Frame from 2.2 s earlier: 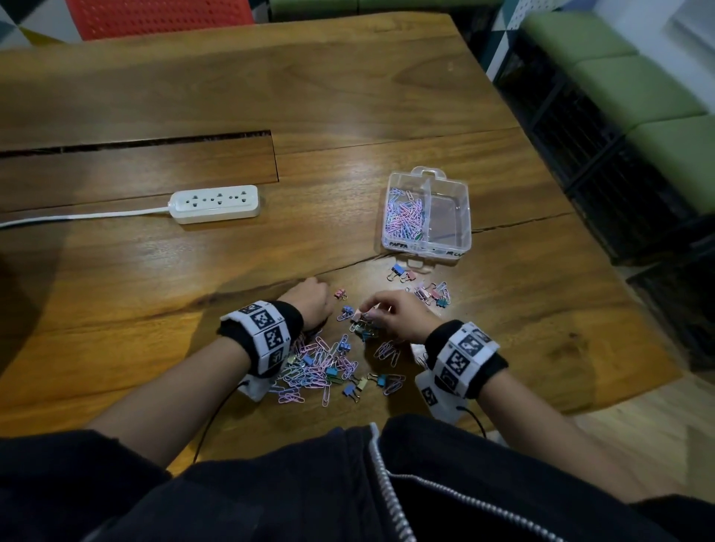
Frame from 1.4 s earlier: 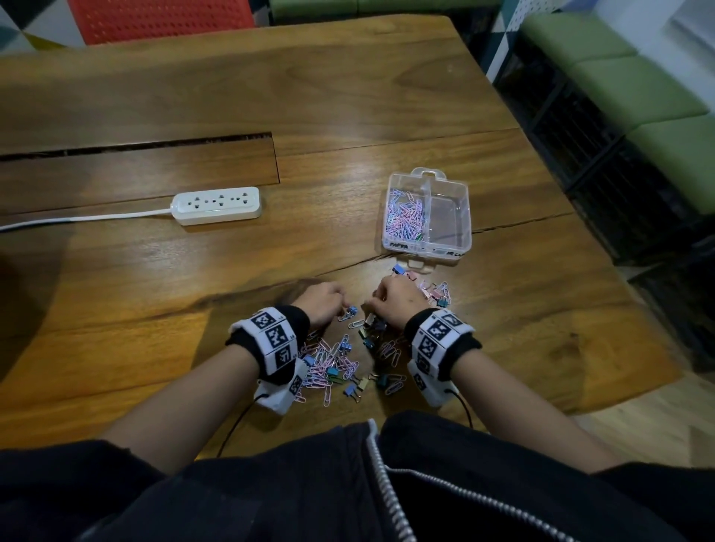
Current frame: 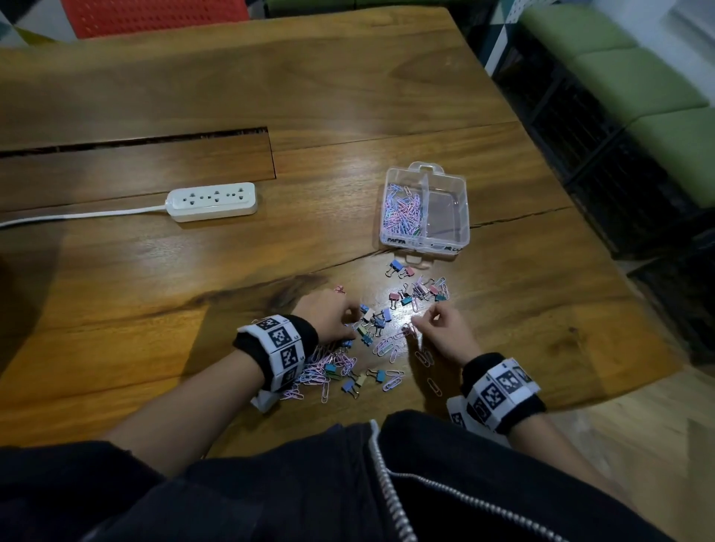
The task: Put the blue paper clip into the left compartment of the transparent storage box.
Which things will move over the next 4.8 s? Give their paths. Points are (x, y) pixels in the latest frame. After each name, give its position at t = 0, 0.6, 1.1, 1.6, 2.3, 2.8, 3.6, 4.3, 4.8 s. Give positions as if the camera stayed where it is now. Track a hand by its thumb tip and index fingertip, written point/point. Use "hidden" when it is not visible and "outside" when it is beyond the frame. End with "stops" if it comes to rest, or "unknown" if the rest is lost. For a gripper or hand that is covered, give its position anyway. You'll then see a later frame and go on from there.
small bunch of pastel paper clips: hidden hidden (435, 338) (434, 344) (434, 352) (458, 368) (454, 338) (451, 327) (449, 319)
left hand: (361, 329)/(358, 314) (354, 310)/(341, 314) (379, 295)/(378, 312) (388, 339)/(379, 333) (371, 319)/(373, 321) (386, 337)/(368, 325) (410, 382)/(398, 359) (398, 324)/(391, 336) (407, 327)/(390, 324)
right hand: (408, 318)/(423, 326) (406, 334)/(402, 328) (433, 331)/(423, 330) (417, 357)/(433, 353) (431, 345)/(431, 350) (437, 346)/(450, 369) (448, 339)/(443, 330) (401, 329)/(406, 326) (446, 301)/(439, 302)

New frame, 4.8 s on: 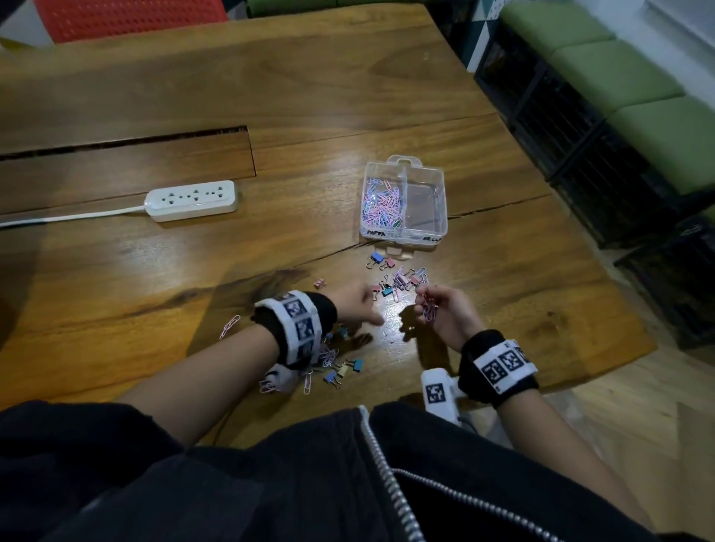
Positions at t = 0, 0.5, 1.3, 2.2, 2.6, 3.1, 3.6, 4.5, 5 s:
bunch of pastel paper clips: hidden hidden hidden hidden (352, 265) hidden hidden (367, 205) (376, 202)
small bunch of pastel paper clips: (428, 307) hidden hidden hidden hidden (465, 290) hidden hidden (393, 194)
left hand: (386, 317)/(369, 314) (380, 314)/(372, 324) (393, 280)/(388, 277) (389, 281)/(378, 290) (366, 243)/(371, 254) (430, 276)/(430, 268) (430, 277)/(430, 277) (373, 181)/(386, 198) (378, 187)/(377, 194)
right hand: (425, 290)/(417, 291) (393, 292)/(400, 293) (417, 276)/(404, 282) (393, 272)/(395, 266) (401, 302)/(398, 301) (462, 274)/(451, 276) (429, 258)/(431, 263) (424, 269)/(427, 268) (389, 166)/(391, 179)

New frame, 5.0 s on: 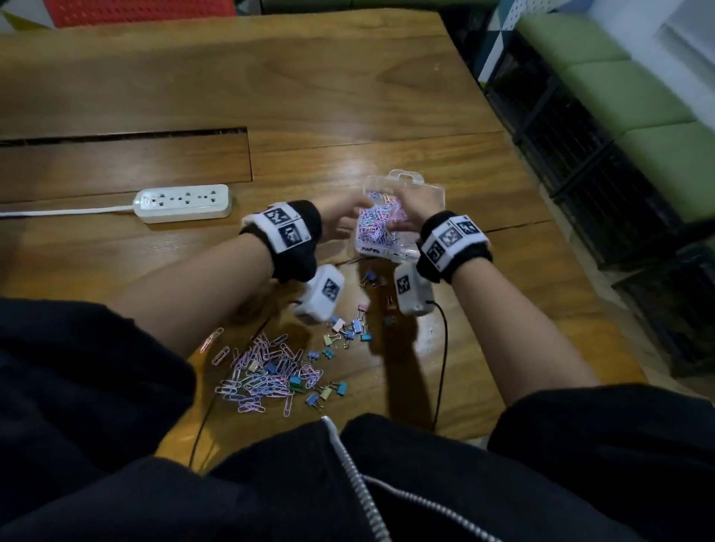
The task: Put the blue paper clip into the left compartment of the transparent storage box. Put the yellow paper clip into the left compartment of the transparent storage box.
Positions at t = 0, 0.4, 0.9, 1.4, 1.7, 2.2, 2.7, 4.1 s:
left hand: (375, 206)/(374, 213) (256, 336)/(273, 301) (221, 365)/(241, 324) (232, 347)/(244, 343) (240, 335)/(255, 333) (309, 377)/(291, 364) (303, 354)/(297, 347) (310, 351)/(310, 343)
right hand: (388, 184)/(390, 196) (369, 266)/(360, 261) (340, 351)/(335, 334) (335, 380)/(336, 362) (353, 357)/(351, 341) (321, 379)/(321, 362) (314, 374)/(315, 362) (326, 383)/(323, 370)

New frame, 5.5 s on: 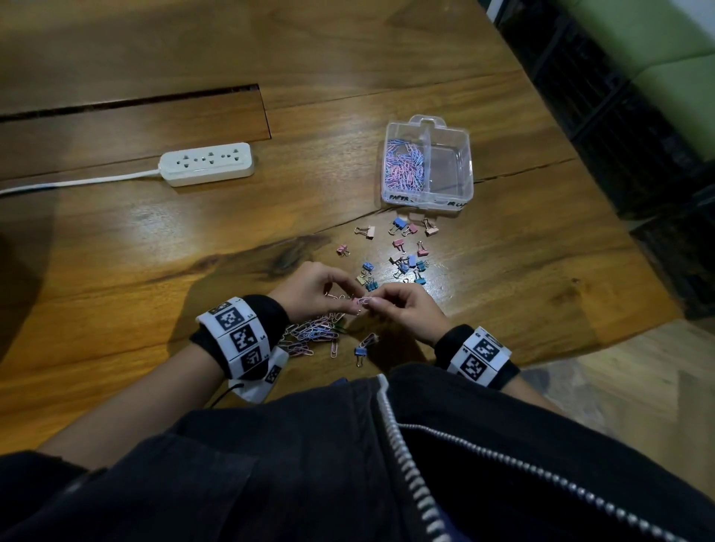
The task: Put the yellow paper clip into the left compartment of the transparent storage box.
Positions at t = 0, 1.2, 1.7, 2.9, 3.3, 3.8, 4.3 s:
left hand: (359, 312)/(363, 297) (352, 330)/(341, 289) (339, 285)/(335, 291) (315, 309)/(311, 297) (333, 310)/(308, 301) (342, 269)/(335, 265) (333, 314)/(316, 296)
right hand: (369, 301)/(364, 305) (378, 296)/(366, 280) (368, 336)/(365, 327) (349, 360)/(362, 339) (367, 324)/(371, 318) (358, 300)/(359, 299) (334, 322)/(347, 305)

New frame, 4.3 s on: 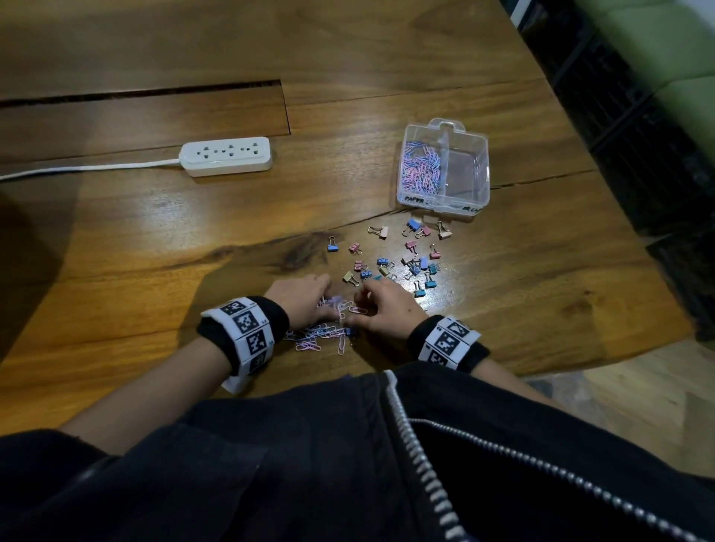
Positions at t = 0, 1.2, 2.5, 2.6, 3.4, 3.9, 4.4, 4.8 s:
bunch of pastel paper clips: hidden (314, 307) (336, 314) (337, 315) (314, 269) (375, 207) (424, 168) hidden
left hand: (343, 311)/(327, 292) (316, 324)/(291, 289) (344, 329)/(326, 309) (346, 330)/(331, 307) (336, 250)/(325, 262) (388, 183)/(397, 198) (440, 145)/(433, 153) (331, 287)/(337, 257)
right hand: (343, 319)/(357, 303) (366, 292)/(366, 293) (362, 274)/(358, 290) (362, 285)/(356, 291) (352, 315)/(345, 301) (392, 261)/(393, 269) (450, 168)/(442, 178) (447, 164)/(435, 156)

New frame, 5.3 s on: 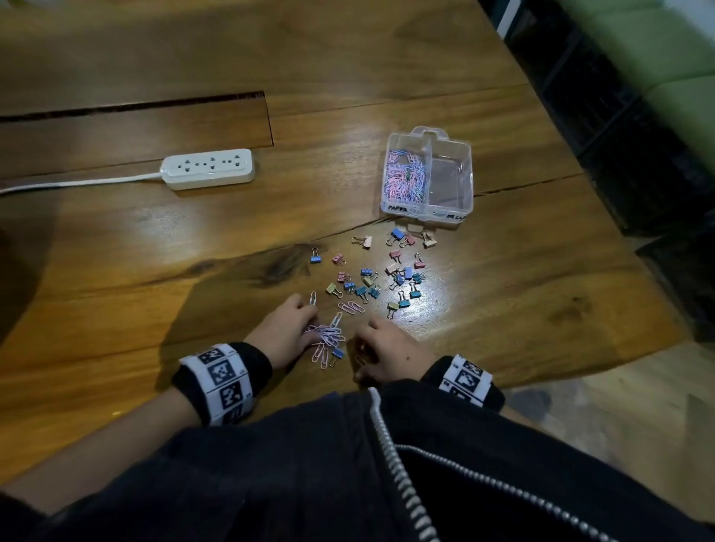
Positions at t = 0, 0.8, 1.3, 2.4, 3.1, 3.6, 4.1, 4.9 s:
bunch of pink and blue paper clips: (317, 334) (322, 289) hidden (302, 299) hidden hidden hidden hidden
left hand: (324, 331)/(317, 317) (320, 299)/(334, 289) (334, 306)/(315, 311) (308, 281)/(314, 283) (287, 341)/(284, 335) (292, 309)/(285, 303) (318, 318)/(291, 312) (313, 312)/(299, 310)
right hand: (355, 372)/(351, 338) (396, 350)/(371, 358) (369, 357)/(365, 345) (369, 355)/(367, 336) (331, 322)/(348, 321) (348, 316)/(341, 310) (352, 311)/(341, 303) (368, 290)/(363, 301)

